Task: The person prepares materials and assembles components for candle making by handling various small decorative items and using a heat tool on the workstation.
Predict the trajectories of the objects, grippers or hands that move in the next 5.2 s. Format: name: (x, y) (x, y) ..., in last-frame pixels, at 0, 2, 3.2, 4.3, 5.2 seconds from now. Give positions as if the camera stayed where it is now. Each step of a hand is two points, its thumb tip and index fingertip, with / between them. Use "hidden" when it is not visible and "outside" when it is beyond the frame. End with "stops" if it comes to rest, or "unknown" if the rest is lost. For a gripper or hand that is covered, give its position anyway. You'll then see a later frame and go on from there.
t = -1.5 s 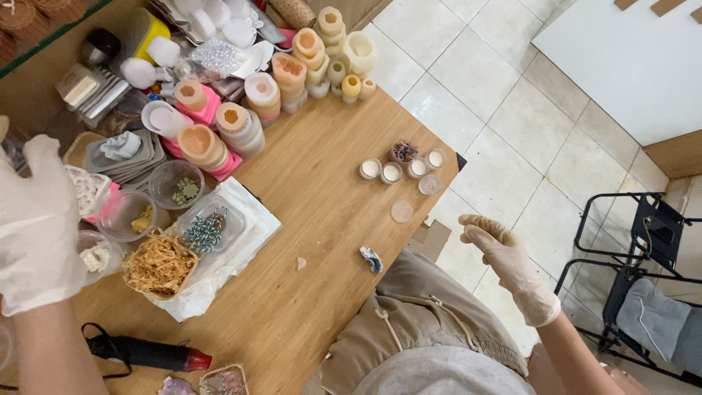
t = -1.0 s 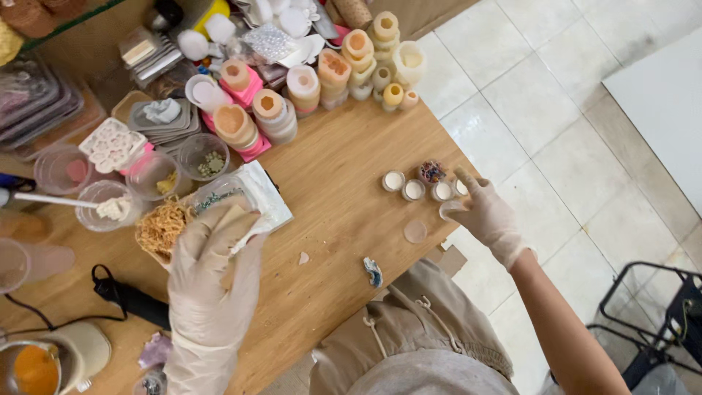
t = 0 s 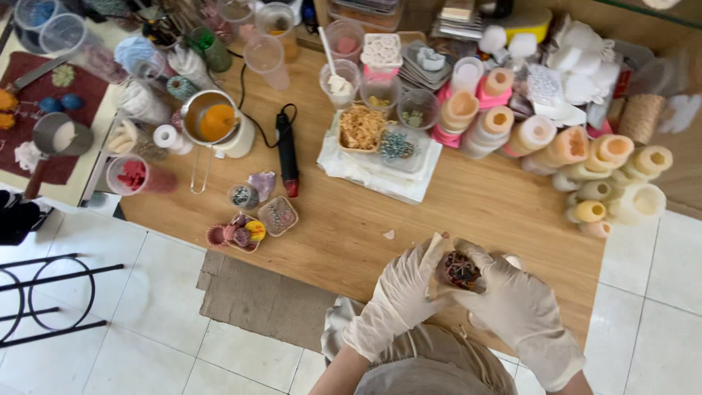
small cup of multicolored pins: (458, 270) hidden (215, 187) stops
white tealight in clear cup: hidden (566, 319) (564, 197) (576, 188) (576, 188)
white tealight in clear cup: (570, 314) (570, 314) (570, 314) (561, 293) (555, 190)
right hand: (450, 293)/(463, 241) (559, 331)/(578, 317) (549, 204)/(568, 189) (549, 307)/(565, 298) (534, 203)/(555, 183)

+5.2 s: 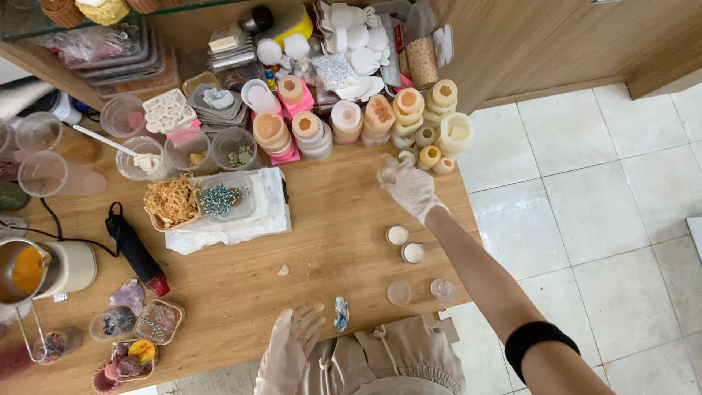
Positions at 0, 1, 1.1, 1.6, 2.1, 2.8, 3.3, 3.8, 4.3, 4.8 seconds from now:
white tealight in clear cup: (387, 171) (386, 152) stops
white tealight in clear cup: (412, 253) (412, 253) (412, 252) (403, 266) (371, 174) (365, 155) stops
white tealight in clear cup: (397, 235) (397, 235) (397, 235) (397, 235) (397, 235) (397, 235) (387, 232) (361, 265) (343, 167) (341, 155)
left hand: (282, 313)/(304, 309) (297, 298)/(317, 293) (315, 284)/(333, 283) (361, 266)/(385, 264) (295, 303)/(316, 300) (281, 323)/(302, 315) (313, 287)/(339, 288) (324, 278)/(348, 269) (264, 338)/(296, 326) (257, 335)/(287, 321)
right hand: (382, 187)/(389, 162) (398, 272)/(421, 237) (406, 249)/(414, 237) (408, 283)/(407, 242) (364, 190)/(375, 159) (367, 178)/(386, 157) (383, 238)/(385, 219) (368, 282)/(364, 242) (335, 182)/(342, 163) (347, 163)/(341, 142)

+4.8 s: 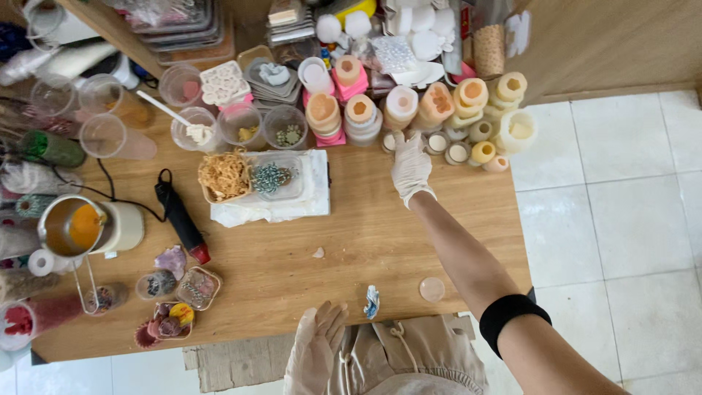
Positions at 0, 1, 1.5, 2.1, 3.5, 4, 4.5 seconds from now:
small clear lidded jar: hidden (493, 284) (517, 273) (441, 245) (368, 156) stops
round translucent plastic lid: (432, 289) (432, 289) (413, 285) (376, 278) (267, 285) (262, 277) (297, 292)
left hand: (304, 316)/(330, 305) (439, 299)/(438, 284) (444, 304)/(441, 284) (352, 268)/(391, 268) (219, 292)/(243, 282) (156, 294)/(124, 301) (152, 311)/(93, 308)
right hand: (401, 152)/(398, 129) (482, 296)/(502, 274) (542, 267)/(497, 278) (433, 263)/(445, 228) (266, 301)/(255, 291) (268, 284)/(271, 258) (305, 281)/(299, 269)

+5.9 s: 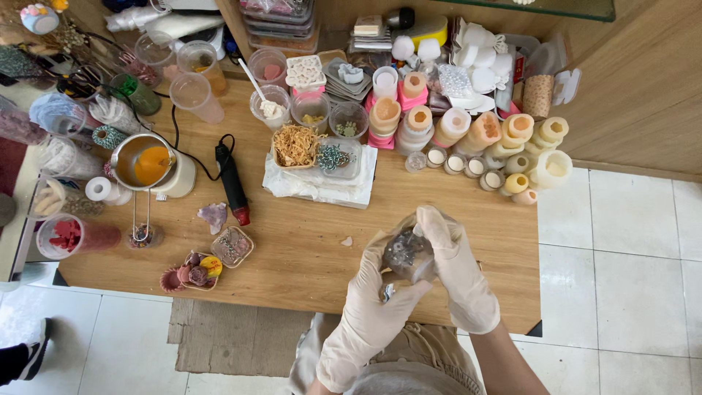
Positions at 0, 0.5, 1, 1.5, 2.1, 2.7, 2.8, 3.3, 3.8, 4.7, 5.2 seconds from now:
round translucent plastic lid: (415, 255) (397, 255) (375, 250) (348, 264) (297, 279) (310, 350) (311, 364) (253, 356) (113, 256) (123, 222) (153, 215)
clear cup of metal wick tabs: (407, 255) (393, 253) (380, 244) (359, 255) (310, 263) (327, 316) (326, 331) (274, 329) (153, 248) (148, 218) (175, 217)
left hand: (425, 285)/(395, 230) (411, 272)/(390, 238) (385, 269)/(353, 236) (370, 276)/(337, 253) (272, 269)/(271, 254) (317, 358)/(295, 313) (313, 372)/(295, 331) (241, 360)/(244, 328) (77, 280)/(94, 240) (111, 227)/(112, 202) (155, 229)/(136, 192)
right hand: (433, 215)/(420, 234) (393, 220)/(391, 227) (379, 211)/(370, 225) (345, 225)/(347, 235) (299, 227)/(296, 239) (340, 282)/(324, 304) (344, 297)/(333, 309) (267, 311)/(269, 309) (160, 209)/(160, 226) (162, 158)/(164, 165) (182, 181)/(182, 186)

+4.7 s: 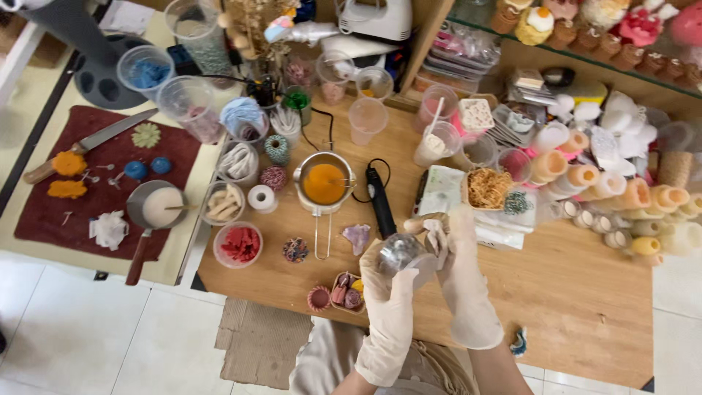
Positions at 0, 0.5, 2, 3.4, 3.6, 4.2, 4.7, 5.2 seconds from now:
round translucent plastic lid: (417, 267) (447, 263) (433, 264) (547, 286) (546, 224) (548, 204) stops
clear cup of metal wick tabs: (405, 258) (441, 258) (434, 265) (549, 287) (547, 225) (548, 207) stops
crumpled blue and white wrapper: (518, 341) (518, 341) (518, 341) (518, 341) (518, 341) (518, 341) (534, 339) (513, 322)
left hand: (410, 270)/(383, 240) (453, 280)/(426, 238) (350, 267)/(357, 271) (475, 285)/(478, 300) (442, 283)/(444, 293) (422, 312)/(428, 318) (427, 322)/(405, 291) (410, 283)/(381, 255)
right hand: (465, 211)/(441, 213) (455, 230)/(450, 234) (424, 285)/(442, 252) (533, 298)/(544, 279) (536, 234)/(553, 221) (536, 306)/(545, 308) (529, 348)/(534, 350) (513, 335)/(517, 335)

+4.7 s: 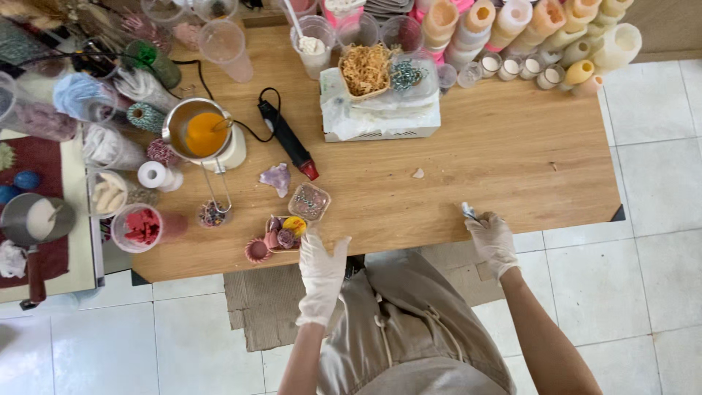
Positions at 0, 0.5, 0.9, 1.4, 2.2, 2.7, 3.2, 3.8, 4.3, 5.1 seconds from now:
crumpled blue and white wrapper: (471, 213) (446, 206) (420, 183) (376, 169) (334, 179) (390, 198) (361, 198) (344, 200) (351, 194) hidden
square box tied with twine: (309, 203) (313, 199) (318, 183) (341, 177) outside outside outside outside outside hidden
pink fluted wax tart shell: (258, 250) (258, 250) (258, 250) (258, 250) (258, 250) (258, 250) (258, 250) (260, 247) (276, 215) (365, 190)
left hand: (345, 241)/(317, 221) (328, 210)/(288, 195) (335, 203)/(310, 175) (369, 192)/(318, 170) outside outside outside (254, 249)/(237, 219) (236, 192)/(269, 194) (342, 166)/(359, 173)
right hand: (469, 223)/(475, 223) (450, 217)/(455, 215) (422, 192)/(421, 187) (376, 189)/(382, 194) (341, 187)/(340, 188) (387, 216)/(387, 206) (364, 208)/(368, 208) (347, 209)/(349, 207) (357, 196)/(363, 189) (378, 203)/(355, 157)

